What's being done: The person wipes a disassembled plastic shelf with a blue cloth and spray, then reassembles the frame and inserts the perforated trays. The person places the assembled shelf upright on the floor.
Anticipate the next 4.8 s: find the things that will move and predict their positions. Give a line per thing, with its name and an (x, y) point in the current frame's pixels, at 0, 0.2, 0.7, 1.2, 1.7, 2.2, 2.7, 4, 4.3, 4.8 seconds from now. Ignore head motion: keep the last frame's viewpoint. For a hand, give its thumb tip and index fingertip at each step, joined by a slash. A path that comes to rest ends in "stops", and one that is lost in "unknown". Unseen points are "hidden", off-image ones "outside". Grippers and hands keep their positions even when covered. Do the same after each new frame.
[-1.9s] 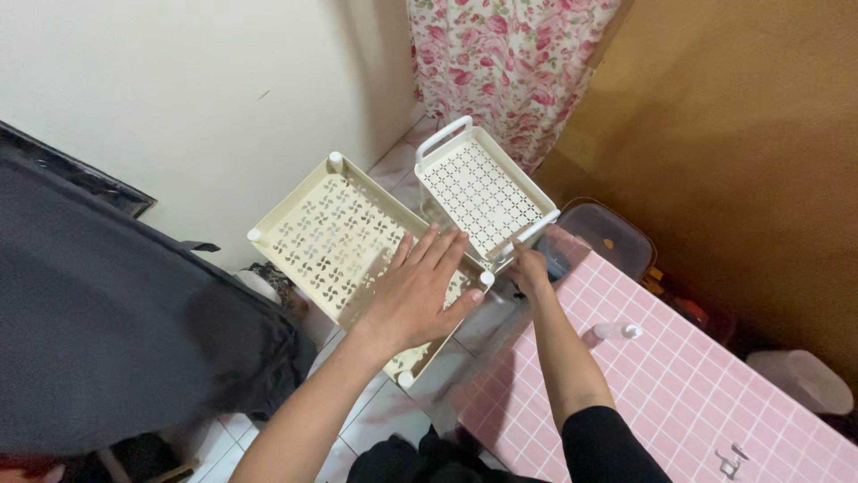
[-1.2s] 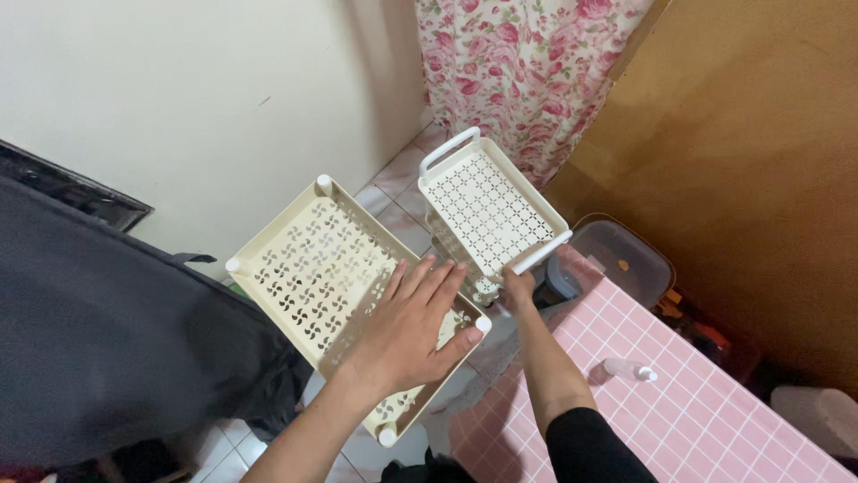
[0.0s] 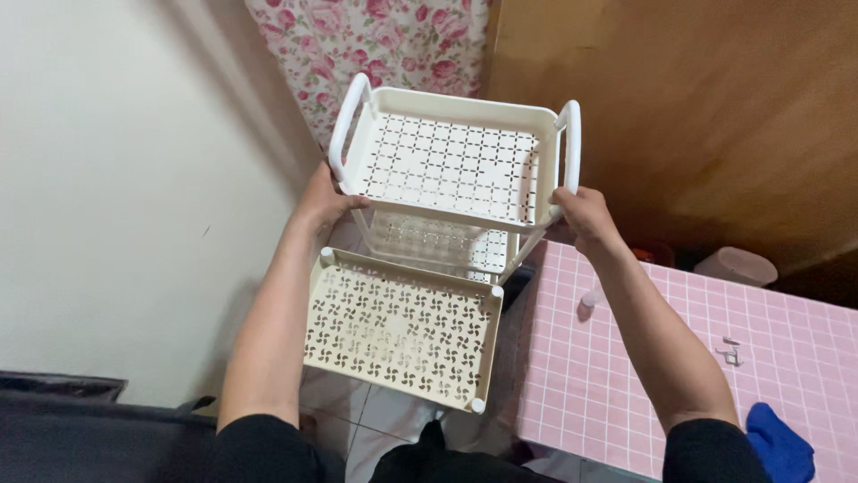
white three-tier trolley with handles: (449, 192) (460, 177) (557, 147) outside outside outside outside outside outside outside
left hand: (368, 205)/(348, 163) (375, 181)/(348, 132) (469, 150)/(424, 65) outside outside outside outside outside outside outside
right hand: (555, 197)/(550, 203) (580, 182)/(574, 185) (822, 184)/(825, 135) outside unknown

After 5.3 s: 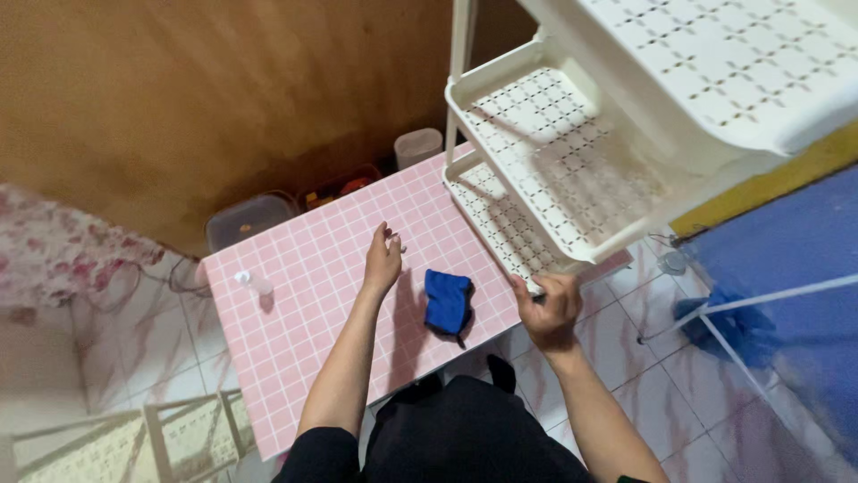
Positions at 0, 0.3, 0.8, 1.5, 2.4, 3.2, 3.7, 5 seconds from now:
white three-tier trolley with handles: (563, 161) (513, 192) stops
small white plastic hooks: (399, 247) (399, 247) (412, 255) (372, 274) (248, 475) outside outside outside
left hand: (396, 237)/(383, 221) (385, 279)/(369, 260) (389, 301)/(370, 282) (371, 298)/(351, 275) outside/(239, 466) outside outside outside
right hand: (513, 277)/(539, 275) (441, 268)/(439, 258) (419, 263)/(416, 255) (378, 275)/(375, 268) (260, 478)/(256, 469) outside outside outside

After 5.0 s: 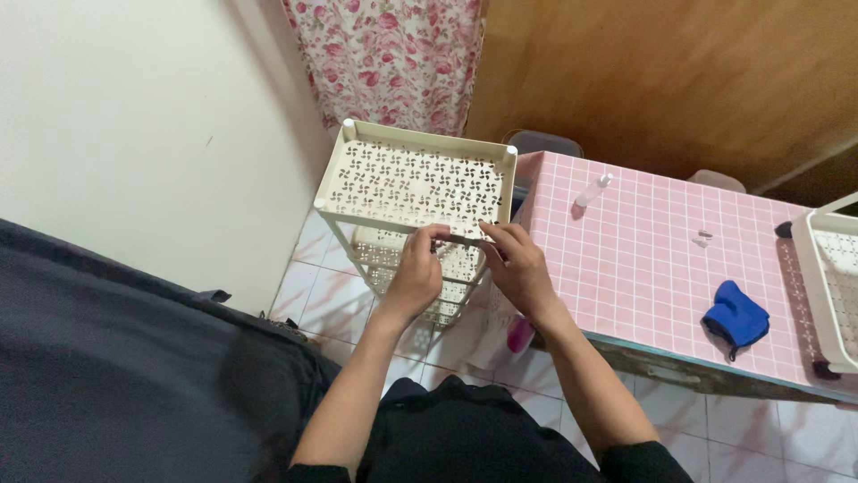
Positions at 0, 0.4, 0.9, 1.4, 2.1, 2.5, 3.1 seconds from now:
small white plastic hooks: (440, 240) (461, 269) (453, 275) (442, 228) (438, 232) (442, 229) (439, 239)
left hand: (431, 254)/(443, 230) (459, 278)/(458, 253) (441, 270)/(446, 265) (442, 240)/(438, 229) (441, 240)/(441, 236) (441, 236)/(439, 232) (444, 244)/(428, 235)
right hand: (482, 247)/(480, 228) (468, 280)/(463, 269) (462, 288)/(457, 274) (447, 225)/(446, 218) (445, 226)/(441, 224) (445, 223)/(442, 219) (477, 206)/(471, 197)

